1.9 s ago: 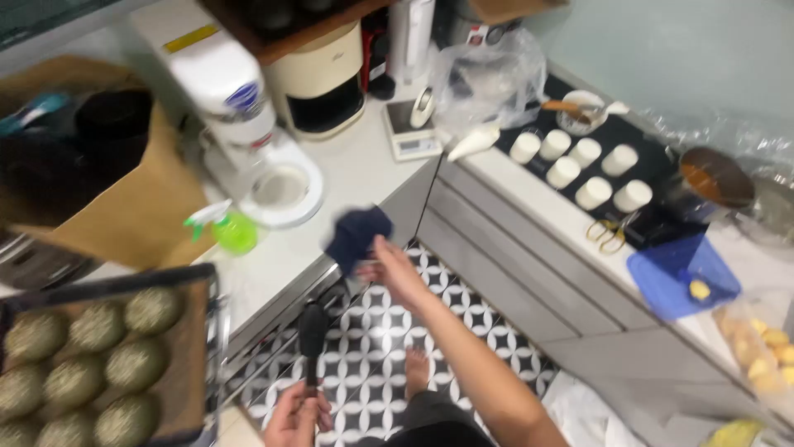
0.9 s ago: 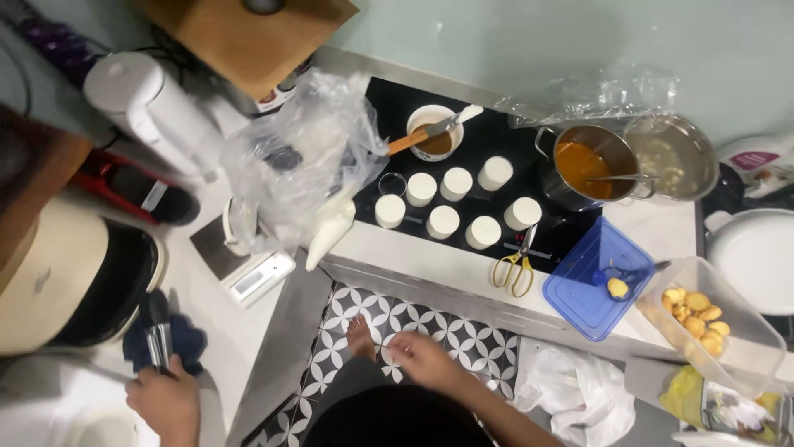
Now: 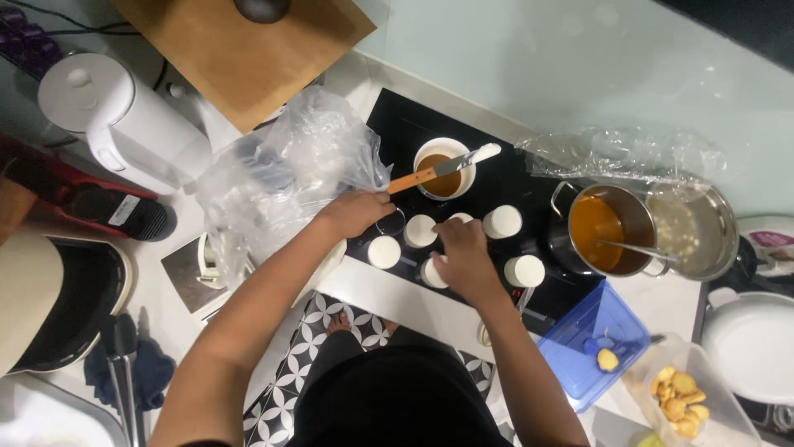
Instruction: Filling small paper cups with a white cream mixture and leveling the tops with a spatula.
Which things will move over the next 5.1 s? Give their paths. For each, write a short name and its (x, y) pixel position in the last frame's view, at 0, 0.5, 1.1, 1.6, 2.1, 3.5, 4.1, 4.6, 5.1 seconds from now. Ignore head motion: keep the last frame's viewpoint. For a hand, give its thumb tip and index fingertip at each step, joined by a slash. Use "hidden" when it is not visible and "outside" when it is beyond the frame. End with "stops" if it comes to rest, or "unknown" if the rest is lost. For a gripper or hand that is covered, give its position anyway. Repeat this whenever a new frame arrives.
wooden-handled spatula: (442, 169) (442, 169) (464, 161) (512, 153) (578, 274) (519, 353) (482, 315) (507, 345) (464, 207)
small cup of white cream: (383, 252) (391, 253) (473, 261) (594, 253) (571, 272) (558, 267) (553, 282) (553, 247) (604, 252)
left hand: (370, 218)/(394, 210) (382, 234)/(403, 209) (428, 202)/(418, 203) (469, 175)/(465, 166) (419, 283)/(458, 254) (380, 339)/(430, 315) (378, 322)/(416, 292) (389, 342)/(434, 315) (454, 219)/(458, 209)
right hand: (435, 256)/(436, 232) (382, 280)/(402, 241) (456, 289)/(480, 237) (667, 263)/(591, 220) (638, 317)/(553, 221) (663, 255)/(530, 233) (621, 344)/(541, 234) (566, 304)/(593, 201) (583, 282)/(639, 213)

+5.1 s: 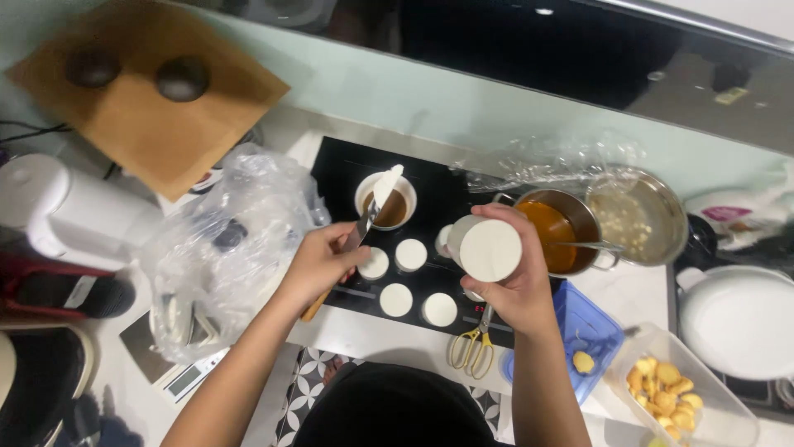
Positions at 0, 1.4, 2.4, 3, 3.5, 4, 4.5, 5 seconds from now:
wooden-handled spatula: (356, 237) (385, 201) stops
small cup of white cream: (486, 248) (422, 281) (344, 296) (323, 317) (308, 367) (307, 378) (312, 380) (317, 382)
clear round plastic lid: hidden (319, 254) outside outside (261, 397) (284, 394) (291, 393) (294, 396)
left hand: (365, 248)/(369, 238) (311, 271)/(312, 256) outside/(326, 443) outside/(323, 429) (295, 439)/(242, 354) (314, 432)/(263, 359) (321, 432)/(269, 358) (325, 434)/(276, 357)
right hand: (462, 279)/(492, 211) (411, 317)/(419, 253) (338, 335)/(337, 256) (334, 350)/(318, 273) (328, 405)/(303, 317) (326, 418)/(299, 331) (323, 427)/(298, 337) (331, 422)/(299, 346)

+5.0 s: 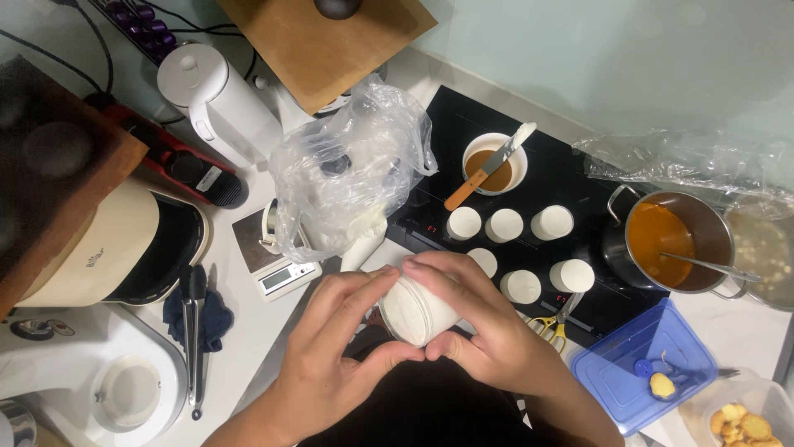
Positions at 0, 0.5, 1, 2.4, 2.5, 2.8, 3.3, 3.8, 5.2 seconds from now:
small cup of white cream: (418, 308) (415, 305) (422, 281) (463, 253) (452, 253) (430, 246) (413, 245) (367, 237) (389, 266)
clear round plastic lid: (406, 310) (406, 308) (419, 283) (466, 253) (455, 252) (433, 246) (415, 245) (370, 237) (392, 270)
white tape dispenser: (273, 227) (273, 227) (273, 227) (273, 227) (273, 227) (269, 224) (261, 221) (256, 226) (262, 222)
left hand: (420, 355)/(396, 271) (415, 346)/(393, 267) (421, 319)/(401, 252) (245, 224)/(248, 240) (244, 228)/(247, 237) (275, 228)/(274, 237) (267, 247)/(265, 247) (245, 251)/(244, 257) (253, 227)/(249, 243)
right hand: (421, 349)/(411, 270) (424, 343)/(407, 267) (412, 298)/(408, 250) (469, 255)/(454, 226) (457, 251)/(444, 224) (435, 244)/(423, 217) (419, 244)/(406, 217) (374, 234)/(354, 210) (394, 273)/(390, 230)

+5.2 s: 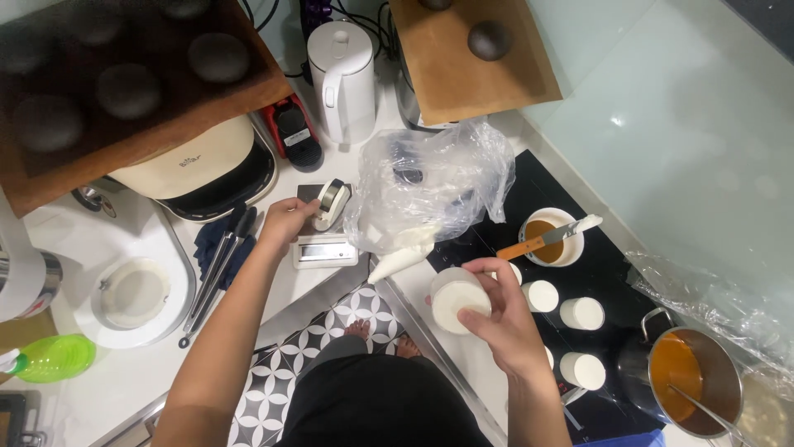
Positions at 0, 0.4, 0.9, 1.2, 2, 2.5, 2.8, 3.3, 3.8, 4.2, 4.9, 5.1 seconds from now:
small cup of white cream: (459, 302) (454, 304) (453, 303) (451, 297) (451, 338) (616, 272) (590, 268) (611, 267) stops
small cup of white cream: hidden hidden hidden hidden (503, 323) (503, 323) (503, 323) (503, 323) (503, 323) (508, 327) (477, 316) (470, 319)
clear round plastic lid: (462, 307) (455, 308) (454, 306) (453, 298) (451, 339) (615, 270) (593, 268) (616, 267) stops
left hand: (317, 204)/(307, 217) (324, 208)/(316, 215) (315, 220)/(314, 220) (308, 227)/(307, 229) (427, 335)/(403, 320) (419, 279)/(399, 282) (389, 283)/(374, 291) (369, 233)/(371, 234) (422, 188)/(421, 162) (431, 229)/(427, 199) (473, 352)/(481, 275) (461, 360)/(463, 284)
right hand: (462, 311)/(469, 268) (457, 315)/(462, 271) (457, 308)/(458, 272) (458, 300)/(452, 267) (465, 336)/(456, 298) (622, 270)/(633, 269) (601, 267)/(600, 273) (586, 272)/(584, 283) (504, 334)/(544, 309) (495, 336)/(525, 314) (468, 341)/(494, 280) (460, 339)/(479, 280)

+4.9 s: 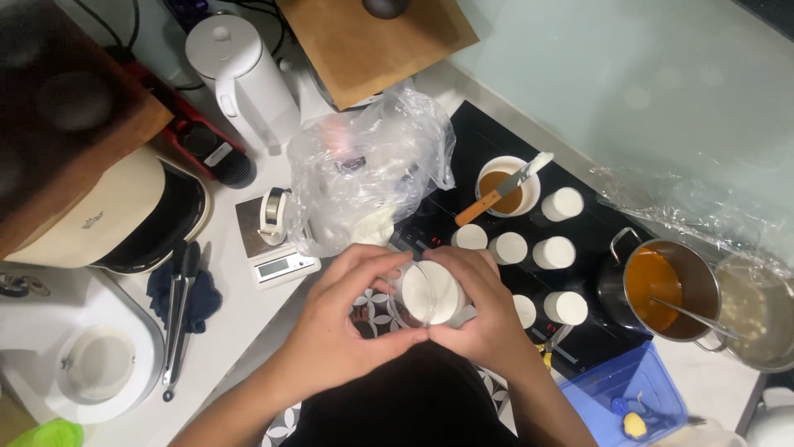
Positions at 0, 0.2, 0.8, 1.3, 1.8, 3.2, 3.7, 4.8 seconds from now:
small cup of white cream: (432, 292) (426, 297) (416, 301) (416, 304) (415, 305) (414, 315) (410, 314) (435, 291)
clear round plastic lid: (412, 296) (402, 303) (402, 302) (403, 305) (403, 308) (405, 319) (403, 318) (432, 292)
left hand: (422, 337)/(412, 258) (414, 346)/(400, 270) (412, 341)/(395, 269) (413, 346)/(397, 271) (413, 350)/(397, 272) (415, 358)/(402, 282) (411, 352)/(395, 281) (259, 214)/(255, 223)
right hand: (425, 321)/(433, 256) (416, 321)/(419, 259) (405, 334)/(407, 263) (401, 338)/(408, 266) (398, 341)/(405, 268) (409, 348)/(405, 266) (406, 350)/(398, 268) (429, 288)/(423, 254)

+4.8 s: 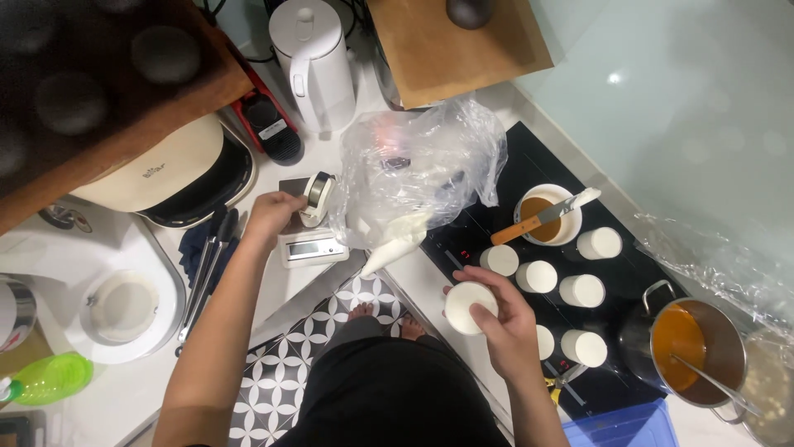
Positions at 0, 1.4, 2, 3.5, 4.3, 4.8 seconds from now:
small cup of white cream: (470, 308) (453, 288) (453, 317) (450, 309) (447, 332) (521, 304)
clear round plastic lid: (470, 309) (454, 289) (454, 318) (451, 312) (447, 335) (519, 305)
left hand: (303, 197)/(297, 205) (342, 238)/(339, 241) (422, 327)/(396, 326) (291, 216)/(288, 221) (431, 333)/(405, 321) (410, 307)/(395, 310)
right hand: (469, 305)/(467, 270) (457, 289)/(446, 251) (454, 314)/(440, 274) (453, 307)/(451, 274) (449, 333)/(444, 294) (535, 306)/(541, 291)

